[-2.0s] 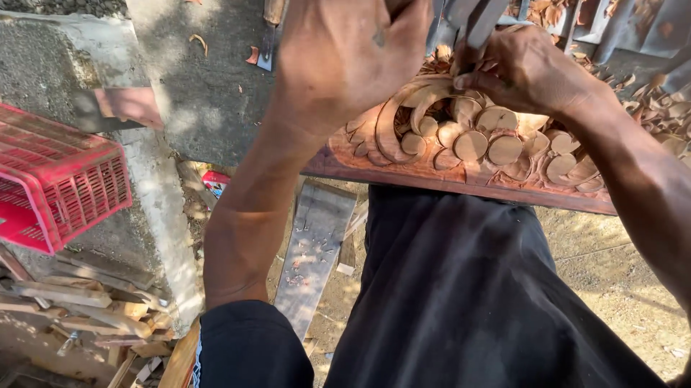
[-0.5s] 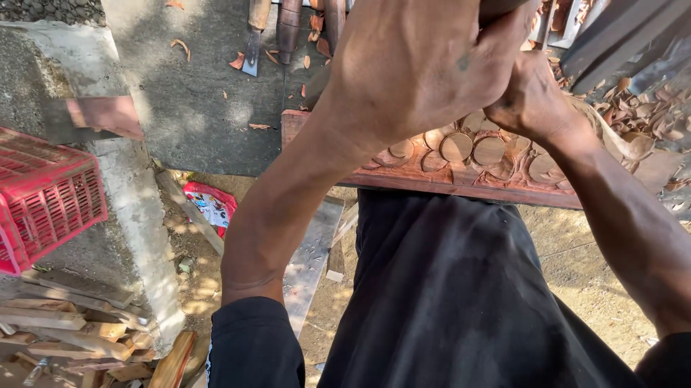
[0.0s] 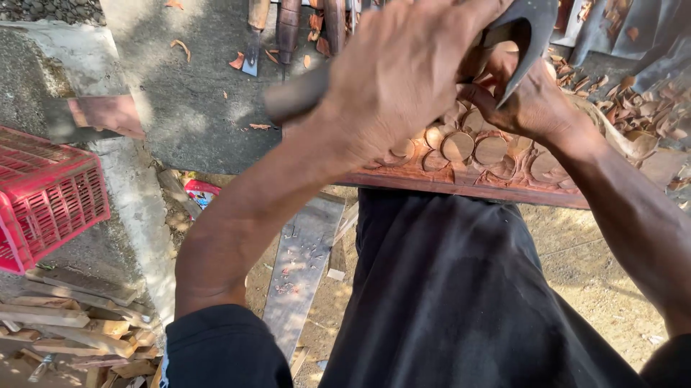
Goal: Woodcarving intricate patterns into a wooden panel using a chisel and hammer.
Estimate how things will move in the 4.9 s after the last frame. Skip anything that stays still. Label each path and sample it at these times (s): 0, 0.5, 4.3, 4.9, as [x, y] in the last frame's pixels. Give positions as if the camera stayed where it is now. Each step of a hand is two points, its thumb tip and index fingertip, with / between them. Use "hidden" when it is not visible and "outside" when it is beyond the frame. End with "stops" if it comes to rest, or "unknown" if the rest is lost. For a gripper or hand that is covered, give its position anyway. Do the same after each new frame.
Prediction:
claw hammer: [453, 52] hidden [205, 106] [205, 106]
dark narrow chisel: [475, 73] [510, 49] hidden hidden
carved wooden panel: [486, 149] [486, 149] [495, 113] [517, 106]
right hand: [464, 90]/[475, 68] [488, 75]/[503, 53] [585, 150]/[578, 152] [574, 135]/[565, 137]

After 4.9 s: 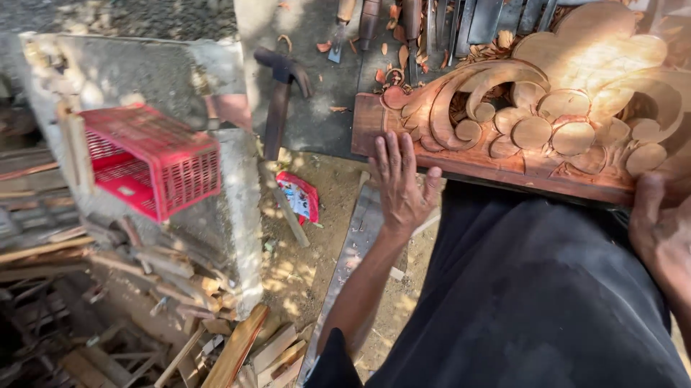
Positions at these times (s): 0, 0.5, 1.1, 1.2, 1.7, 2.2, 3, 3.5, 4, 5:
claw hammer: [280, 95] [280, 95] [280, 95] [280, 95] [280, 95] [280, 95] [280, 95] [280, 95] [280, 95] [238, 53]
wide chisel with wooden handle: hidden hidden hidden hidden hidden hidden outside [633, 20] [660, 103] [501, 166]
carved wooden panel: [556, 124] [519, 151] stops
left hand: [436, 168]/[404, 134] [498, 198]/[482, 168] [341, 161]/[327, 150] [332, 169]/[330, 171] [437, 214]/[438, 219] [449, 224]/[428, 234] [445, 229]/[428, 243] [460, 219]/[447, 229] [382, 194]/[383, 194] [252, 74]/[250, 54]
right hand: [661, 172]/[655, 175] [598, 214]/[649, 160] [588, 224]/[646, 162] [589, 223]/[650, 159] [579, 221]/[666, 163] outside outside unknown

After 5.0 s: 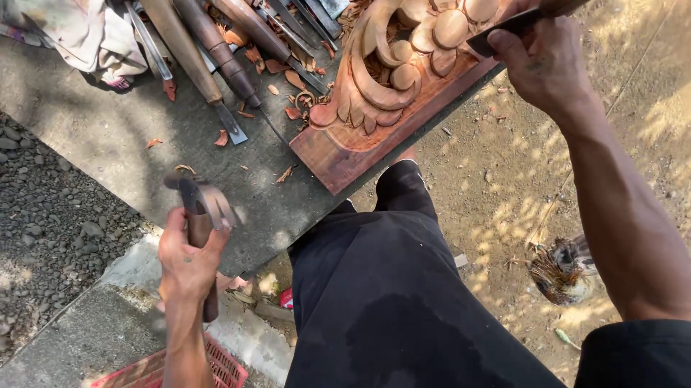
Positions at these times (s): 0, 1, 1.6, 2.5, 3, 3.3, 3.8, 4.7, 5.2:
claw hammer: [199, 221] [592, 3] outside [478, 33] outside [488, 1] [491, 27] [474, 32] [503, 27]
left hand: [225, 225]/[202, 214] [466, 74]/outside outside [455, 36]/outside outside [461, 31]/outside [502, 24]/[488, 20] [438, 57]/outside [472, 57]/outside
right hand: [501, 34]/[507, 30] [480, 37]/[481, 30] [470, 39]/[471, 41] [454, 34]/[462, 22] [453, 1]/outside [452, 27]/[460, 22] [457, 28]/[461, 23] [460, 29]/[459, 33] [466, 32]/[467, 27]

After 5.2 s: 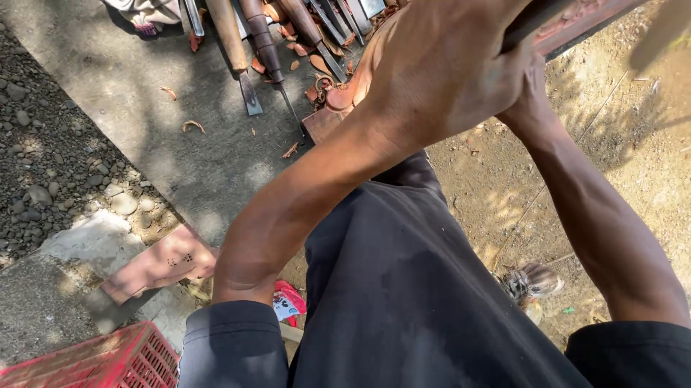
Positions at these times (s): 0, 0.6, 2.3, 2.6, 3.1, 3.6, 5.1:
claw hammer: [529, 22] [482, 67] hidden [529, 33] [527, 26] [555, 19] [298, 144]
left hand: [500, 44]/outside [484, 67]/outside unknown
right hand: [481, 64]/[482, 61] [479, 64]/[478, 61] [500, 43]/[500, 32] [494, 45]/[495, 33] [493, 57]/[493, 46] [482, 61]/[484, 35] [648, 21]/[658, 12]

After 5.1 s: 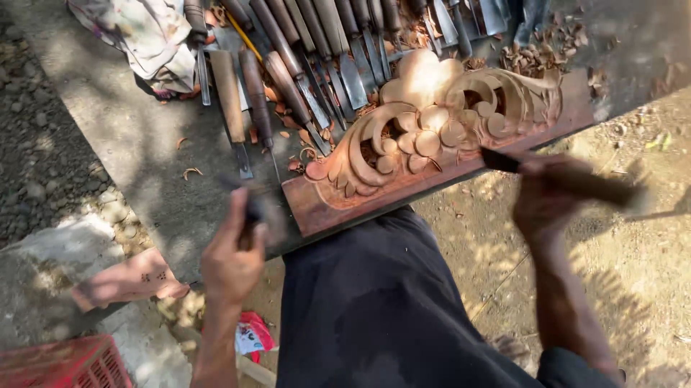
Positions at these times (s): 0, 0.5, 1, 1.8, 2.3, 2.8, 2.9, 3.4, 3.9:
claw hammer: [248, 216] [219, 266] [219, 266] [142, 383] [189, 293] [161, 294] [152, 296] [147, 251] [243, 214]
wide chisel with wooden handle: [561, 178] outside outside hidden hidden hidden hidden hidden hidden
flat chisel with brown handle: hidden hidden hidden hidden hidden hidden [506, 74] [523, 139] [475, 133]
left hand: [265, 227]/[239, 191] [235, 264]/[198, 249] [233, 263]/[199, 252] [132, 354]/[131, 351] [218, 271]/[219, 267] [201, 263]/[199, 265] [179, 264]/[162, 266] [175, 226]/[143, 226] [262, 227]/[244, 208]
right hand: [518, 154]/[526, 148] [403, 4]/outside [393, 8]/outside [526, 66]/[524, 62] [458, 32]/[460, 21] [461, 88]/[462, 77] [474, 102]/[476, 92] [480, 150]/[487, 141] [444, 146]/[454, 138]

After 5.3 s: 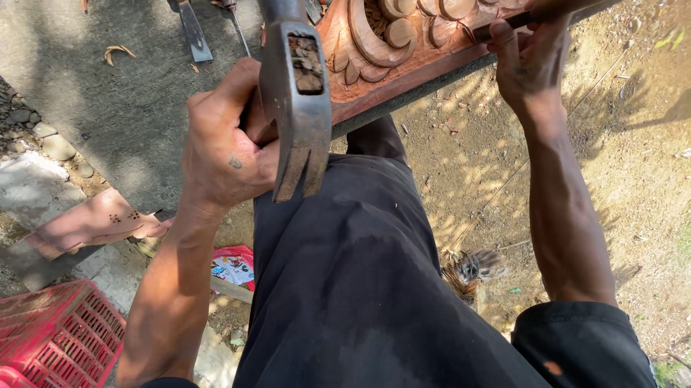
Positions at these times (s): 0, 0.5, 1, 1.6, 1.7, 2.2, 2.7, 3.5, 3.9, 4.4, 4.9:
claw hammer: [286, 102] [398, 74] [512, 45] outside outside outside outside [266, 161] [321, 292] [341, 305] [407, 238]
flat chisel with brown handle: [540, 13] [542, 12] hidden hidden hidden hidden hidden [456, 11] [409, 162] [397, 154] [399, 153]
left hand: [314, 119]/[288, 98] [381, 102]/[370, 63] [479, 70]/outside outside outside unknown
right hand: [504, 21]/outside [499, 28]/[525, 5] [502, 34]/[524, 19] [491, 84]/[503, 82] [479, 99]/[492, 98] [457, 111]/[465, 116] [479, 26]/[484, 48] [451, 22]/[422, 12] [412, 211]/[409, 182] [391, 188]/[380, 181] [395, 180]/[384, 168]

